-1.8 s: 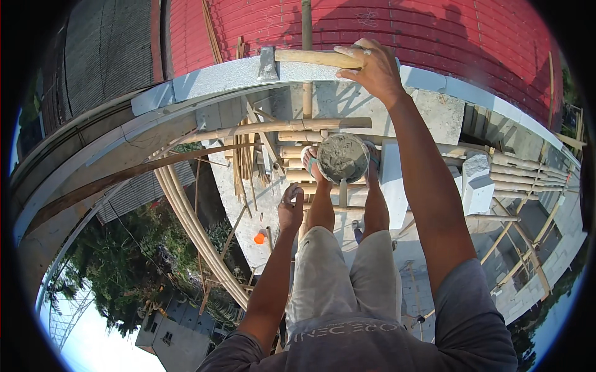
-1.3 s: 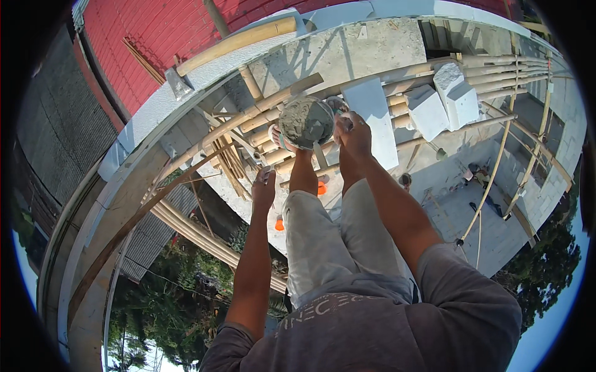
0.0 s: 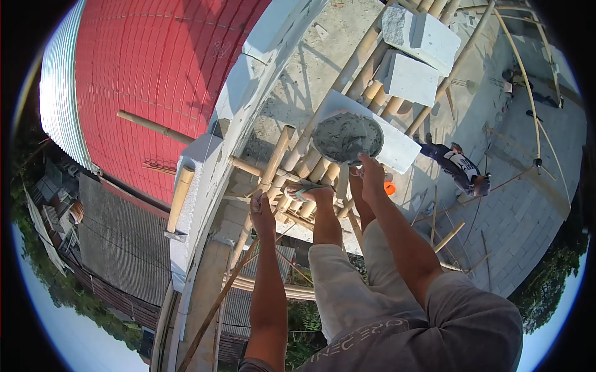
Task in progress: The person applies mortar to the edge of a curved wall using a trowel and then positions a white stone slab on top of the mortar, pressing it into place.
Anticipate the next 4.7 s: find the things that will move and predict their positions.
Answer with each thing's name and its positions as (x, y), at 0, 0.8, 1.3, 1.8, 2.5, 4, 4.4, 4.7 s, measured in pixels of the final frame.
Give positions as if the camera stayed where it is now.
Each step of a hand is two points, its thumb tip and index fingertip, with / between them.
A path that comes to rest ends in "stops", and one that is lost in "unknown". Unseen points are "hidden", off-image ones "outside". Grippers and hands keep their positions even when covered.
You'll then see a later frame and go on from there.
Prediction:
bucket of mortar: (347, 139) (363, 131) stops
wooden-handled trowel: (345, 166) (345, 166) (350, 165) (362, 170) (375, 164) (263, 64) (264, 73) (263, 76)
left hand: (261, 196)/(262, 193) (297, 195)/(296, 191) (325, 248)/(312, 237) (320, 248)/(309, 238) (330, 246)/(319, 236) (342, 244)/(331, 235) stops
right hand: (359, 152)/(361, 161) (392, 154)/(401, 161) (356, 168)/(360, 175) (355, 167)/(361, 175) (362, 168)/(365, 172) (253, 61)/(256, 64) (253, 80)/(256, 83) (249, 88)/(253, 91)

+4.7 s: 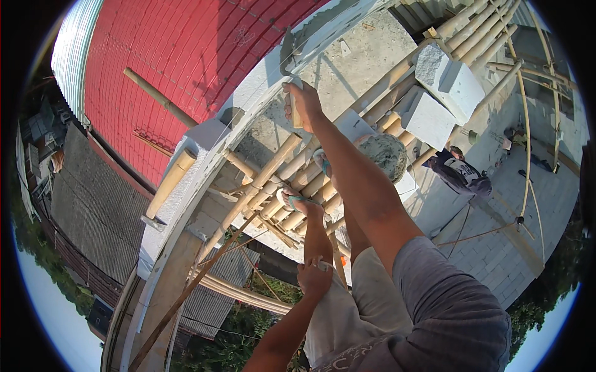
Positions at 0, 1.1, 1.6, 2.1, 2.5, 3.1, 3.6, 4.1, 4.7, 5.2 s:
wooden-handled trowel: (292, 76) (329, 19) (403, 37) (380, 179) (380, 174) (393, 184) (267, 91) (289, 61) (271, 80) (294, 40)
right hand: (285, 83)/(286, 88) (328, 9)/(326, 18) (398, 35)/(393, 40) (380, 196)/(388, 192) (373, 186)/(382, 185) (384, 197)/(388, 201) (296, 96)/(297, 79) (315, 73)/(316, 54) (297, 93)/(296, 79) (316, 48)/(320, 41)

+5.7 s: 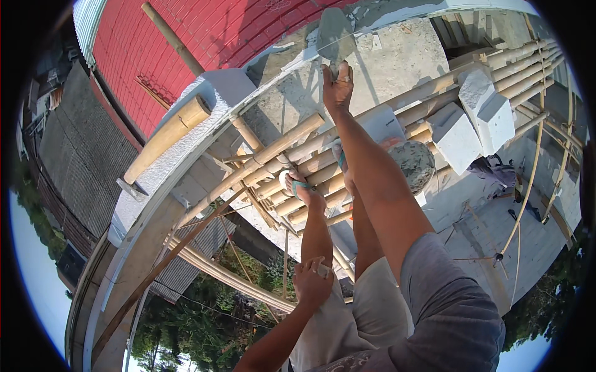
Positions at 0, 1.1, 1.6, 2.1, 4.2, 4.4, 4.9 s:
wooden-handled trowel: (335, 46) (405, 32) (383, 103) (405, 197) (270, 154) (362, 164) (468, 179)
left hand: (328, 271)/(319, 257) (318, 266)/(311, 252) (319, 265)/(311, 252) (316, 260)/(306, 245) (326, 265)/(317, 252) (318, 264)/(309, 248) (314, 258)/(303, 242)
right hand: (323, 68)/(336, 61) (386, 42)/(398, 47) (371, 126)/(383, 118) (407, 207)/(407, 208) (291, 177)/(302, 164) (350, 201)/(363, 188) (402, 208)/(414, 213)

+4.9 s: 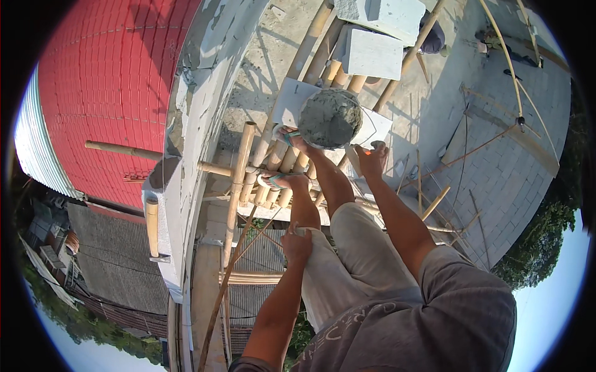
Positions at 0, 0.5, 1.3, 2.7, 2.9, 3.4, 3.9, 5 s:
bucket of mortar: (330, 118) (331, 120) (389, 51) stops
long white stone slab: (298, 102) (298, 102) (298, 102) (333, 113) (326, 122) (339, 115) (323, 123) (149, 6)
left hand: (308, 231)/(295, 224) (305, 230)/(291, 223) (297, 226)/(286, 220) (296, 103)/(279, 113) (274, 103)/(277, 118) (300, 116)/(288, 88) (298, 130)/(302, 115) (125, 109)/(89, 89)
right hand: (356, 148)/(373, 144) (351, 118)/(349, 127) (415, 48)/(414, 58) (358, 128)/(347, 128) (350, 118)/(344, 122) (353, 133)/(387, 120) (361, 131)/(363, 117) unknown

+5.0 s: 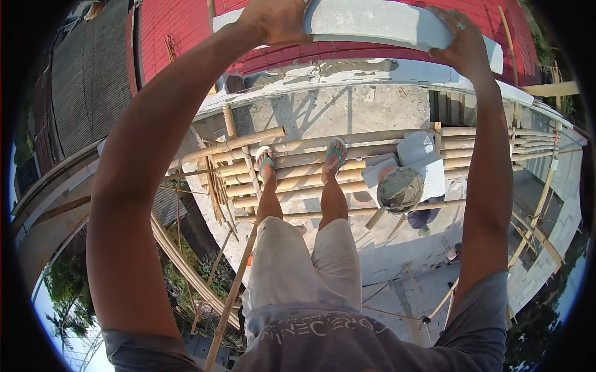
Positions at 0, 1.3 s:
long white stone slab: (368, 25) (330, 71)
left hand: (298, 43)/(307, 5) (283, 82)/(277, 42)
right hand: (437, 51)/(447, 29) (378, 63)/(374, 44)

